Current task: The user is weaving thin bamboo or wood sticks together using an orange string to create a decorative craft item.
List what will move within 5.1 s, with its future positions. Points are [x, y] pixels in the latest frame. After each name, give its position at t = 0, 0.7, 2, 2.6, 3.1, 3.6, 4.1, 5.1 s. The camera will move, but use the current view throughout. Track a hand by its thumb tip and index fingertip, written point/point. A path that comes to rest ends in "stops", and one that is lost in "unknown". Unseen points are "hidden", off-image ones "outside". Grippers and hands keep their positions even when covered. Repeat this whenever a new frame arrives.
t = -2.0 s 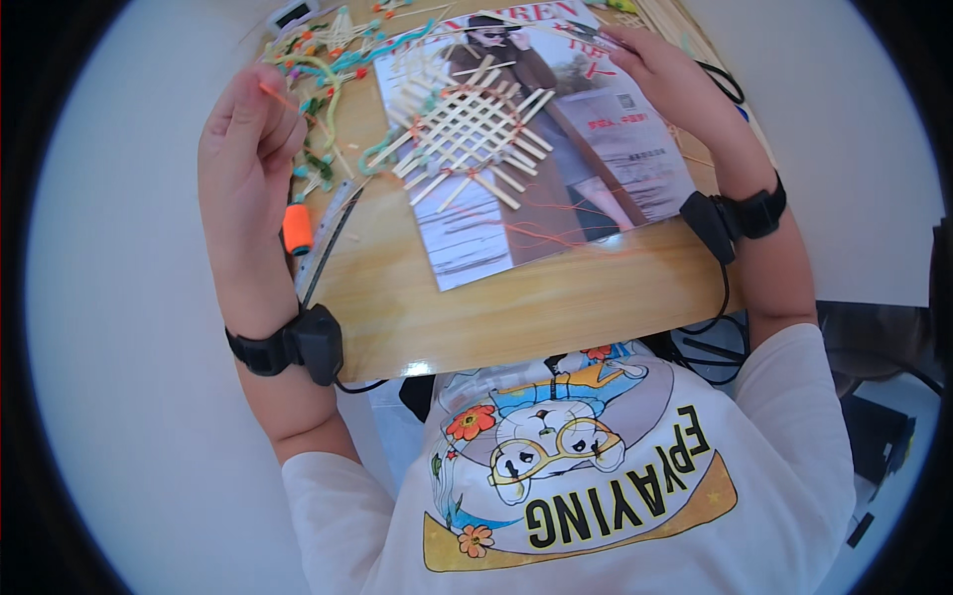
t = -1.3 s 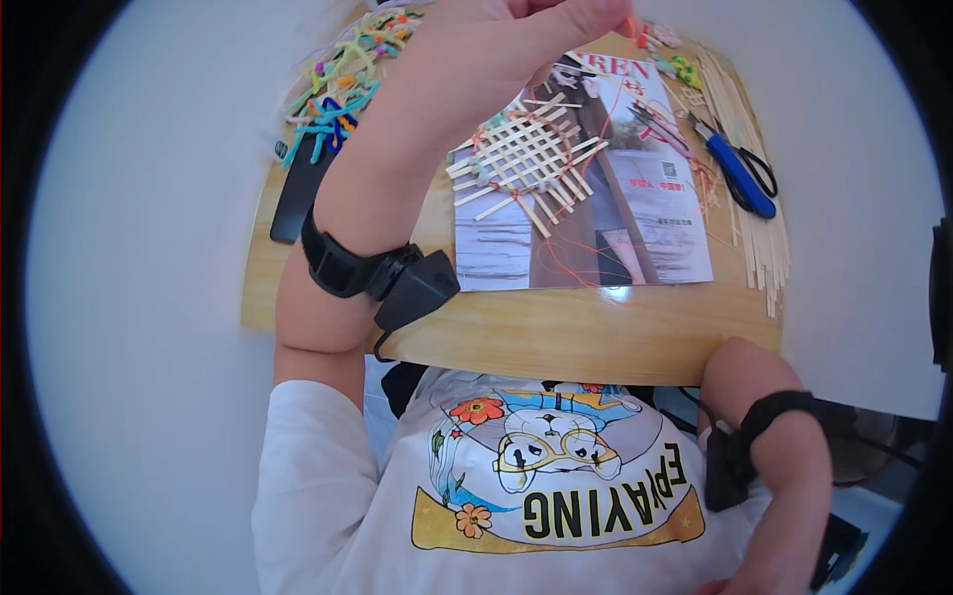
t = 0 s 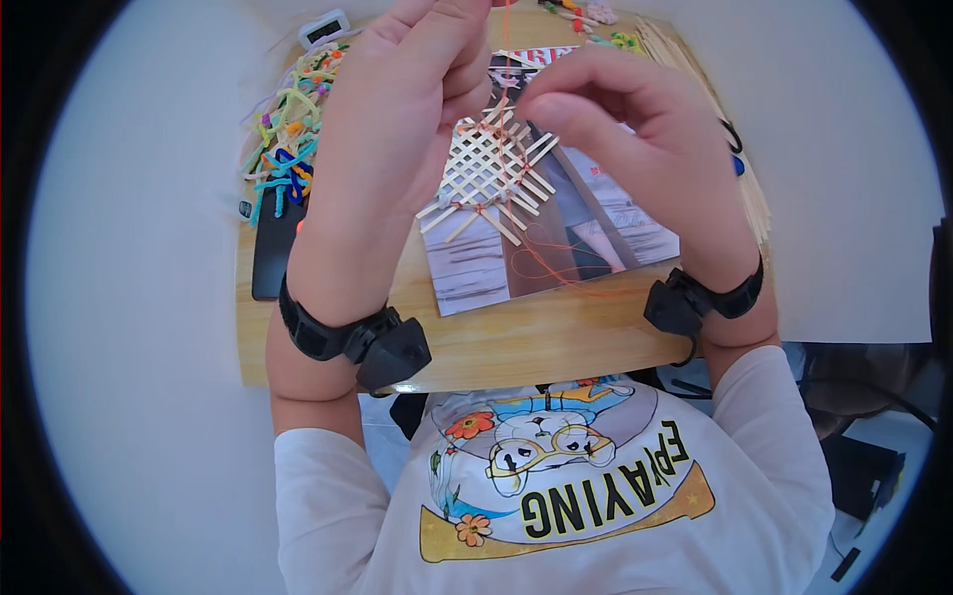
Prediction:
length of orange string: [508, 52] [516, 59] [499, 138] [508, 96] [551, 140] [629, 99] [666, 79] [639, 77]
left hand: outside/[496, 8] outside outside/[519, 15] [307, 16]/outside [197, 203]/[189, 184] [660, 108]/[646, 61] [633, 80]/[624, 69] [604, 76]/[605, 69]
right hand: [550, 118]/[530, 107] [589, 81]/[576, 70] [518, 138]/[514, 137] [640, 108]/[620, 128] [717, 96]/[692, 120] [673, 119]/[649, 125] [716, 89]/[693, 90] [671, 95]/[662, 75]

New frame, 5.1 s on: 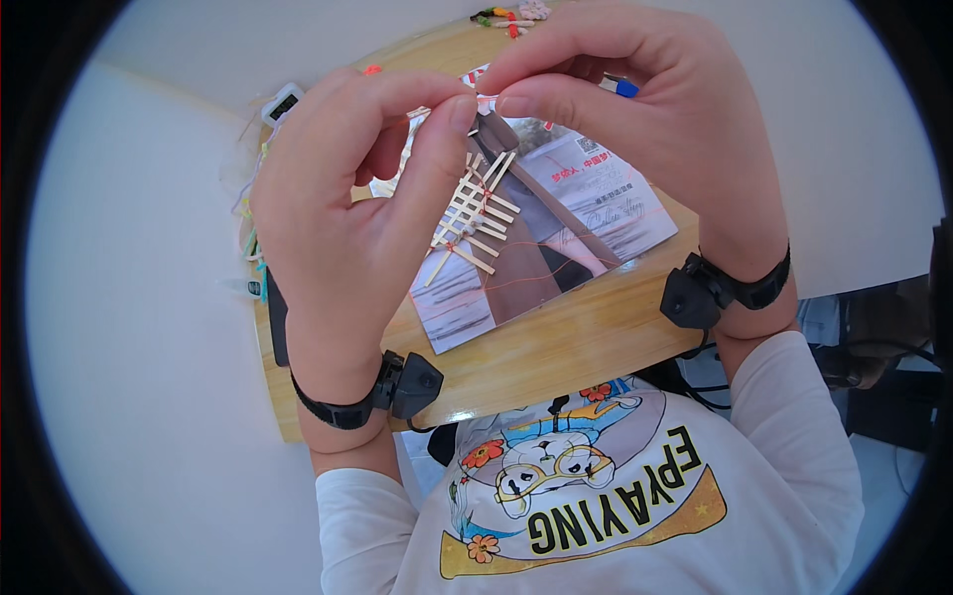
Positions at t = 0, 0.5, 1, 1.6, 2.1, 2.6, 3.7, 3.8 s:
length of orange string: [481, 97] [486, 52] [453, 66] [481, 100] [493, 79] [486, 83] [469, 88] [469, 88]
left hand: [451, 110]/[447, 104] [453, 107]/[434, 63] [444, 114]/[466, 94] [484, 151]/[496, 137] [459, 122]/[434, 92] [443, 112]/[431, 86] [435, 110]/[429, 89] [433, 110]/[428, 89]
right hand: [515, 103]/[503, 82] [540, 39]/[484, 85] [502, 47]/[453, 94] [519, 71]/[480, 144] [540, 70]/[491, 97] [622, 82]/[529, 83] [525, 154]/[492, 127] [521, 151]/[489, 125]

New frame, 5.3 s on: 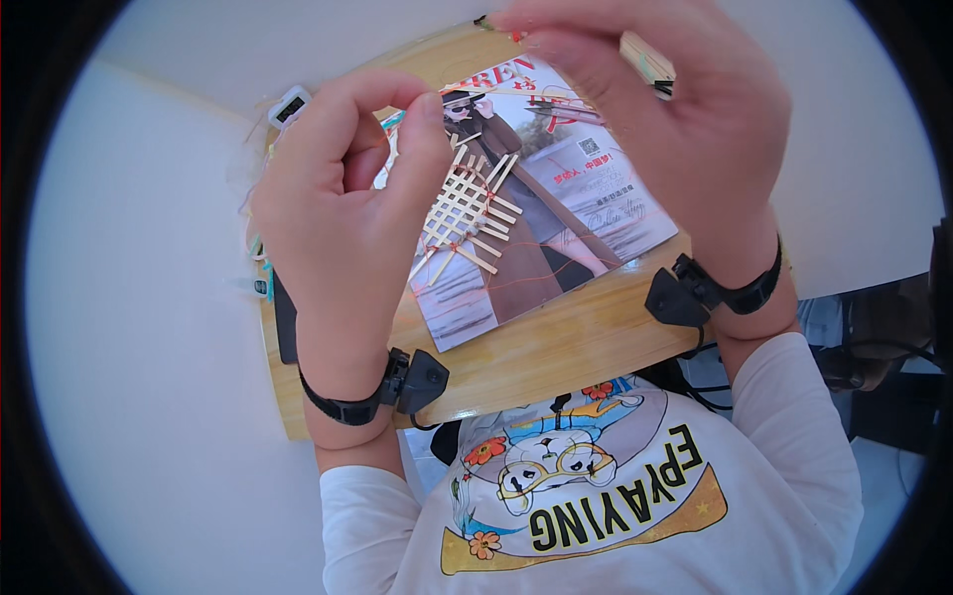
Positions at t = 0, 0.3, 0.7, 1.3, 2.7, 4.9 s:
length of orange string: [465, 86] [464, 105] [469, 86] [446, 84] [458, 104] [451, 100]
left hand: [414, 107]/[406, 98] [423, 114]/[418, 108] [439, 124]/[418, 88] [417, 122]/[397, 98] [413, 127]/[408, 103] [401, 117]/[397, 108]
right hand: [543, 41]/[527, 6] [496, 112]/[491, 88] [520, 62]/[455, 105] [488, 60]/[426, 94] [518, 89]/[504, 74] unknown

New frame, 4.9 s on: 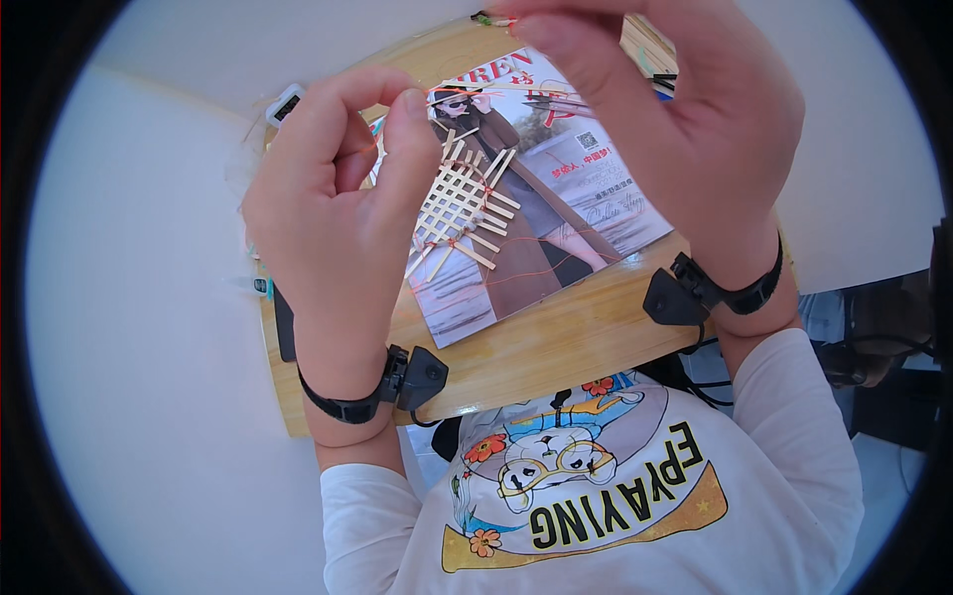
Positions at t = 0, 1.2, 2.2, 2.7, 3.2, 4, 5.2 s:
length of orange string: [444, 89] [462, 95] [427, 80] [429, 80] [443, 87] [439, 89] [470, 93]
left hand: [392, 107]/[388, 98] [444, 121]/[423, 74] [409, 116]/[370, 92] [397, 108]/[368, 88] [412, 110]/[417, 84] [417, 121]/[406, 96] [439, 116]/[432, 103]

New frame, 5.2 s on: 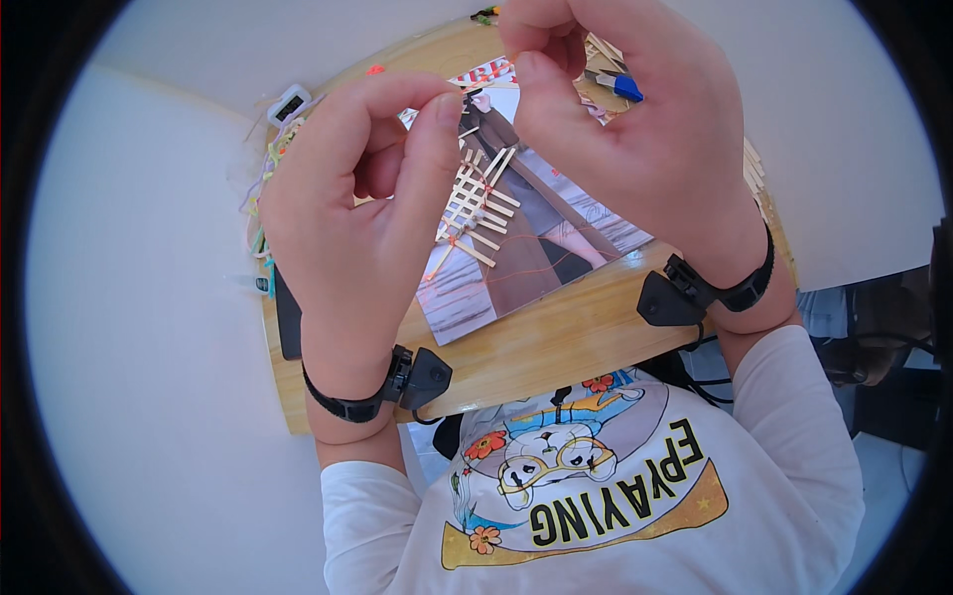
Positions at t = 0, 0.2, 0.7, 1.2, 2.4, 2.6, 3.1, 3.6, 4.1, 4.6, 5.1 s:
length of orange string: [468, 89] [465, 90] [451, 82] [460, 84] [450, 100] [447, 96] [445, 105] [427, 87] [436, 87] [450, 86] [443, 75]
left hand: [438, 112]/[430, 99] [433, 115]/[427, 99] [416, 102]/[409, 90] [426, 110]/[407, 83] [397, 114]/[358, 102] [413, 127]/[390, 105] [412, 115]/[397, 92] [393, 93]/[392, 82] [413, 101]/[404, 81] [416, 111]/[408, 91] [395, 107]/[386, 92]
right hand: [539, 120]/[509, 109] [530, 110]/[507, 101] [537, 148]/[514, 135] [485, 79]/[465, 90] [480, 59]/[434, 103] [499, 52]/[450, 91] [520, 78]/[467, 101] [515, 98]/[467, 116] [485, 78]/[442, 90] [474, 46]/[442, 48] [532, 28]/[501, 26]

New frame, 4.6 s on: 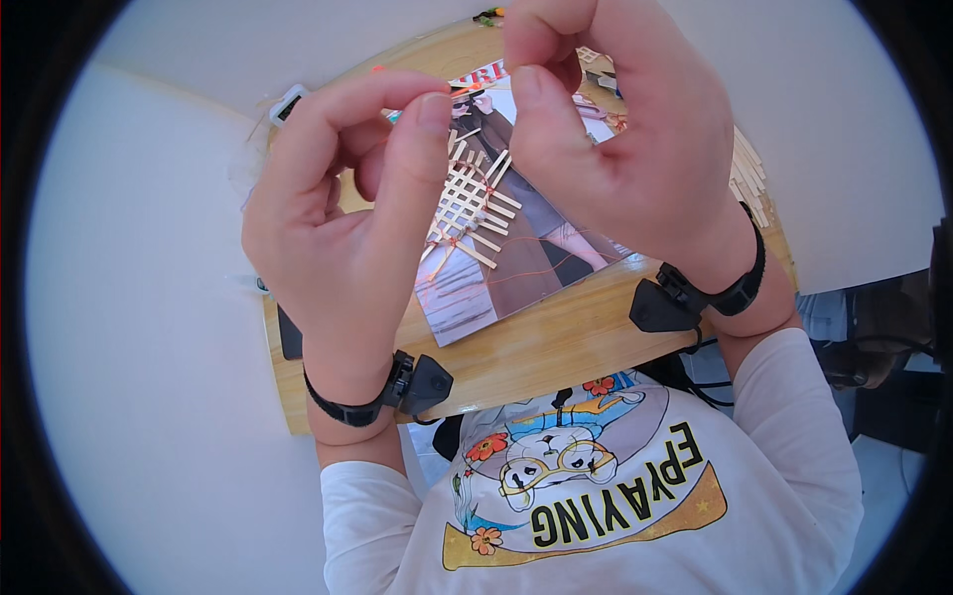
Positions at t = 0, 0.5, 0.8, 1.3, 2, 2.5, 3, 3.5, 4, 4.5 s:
length of orange string: [453, 89] [445, 79] [448, 82] [466, 94] [449, 92] [456, 95] [455, 96] [473, 80] [460, 76] [463, 72]
left hand: [419, 114]/[411, 94] [398, 110]/[389, 94] [406, 112]/[396, 89] [426, 124]/[415, 101] [419, 109]/[406, 96] [427, 105]/[415, 98] [422, 111]/[414, 101] [435, 128]/[406, 84] [442, 129]/[433, 104] [439, 134]/[388, 66]
right hand: [477, 51]/[445, 52] [535, 33]/[504, 30] [550, 48]/[517, 37] [512, 37]/[495, 20] [581, 53]/[528, 18] [496, 107]/[467, 87] [485, 127]/[462, 127] [496, 65]/[465, 77] [502, 66]/[469, 94] [527, 39]/[486, 75]

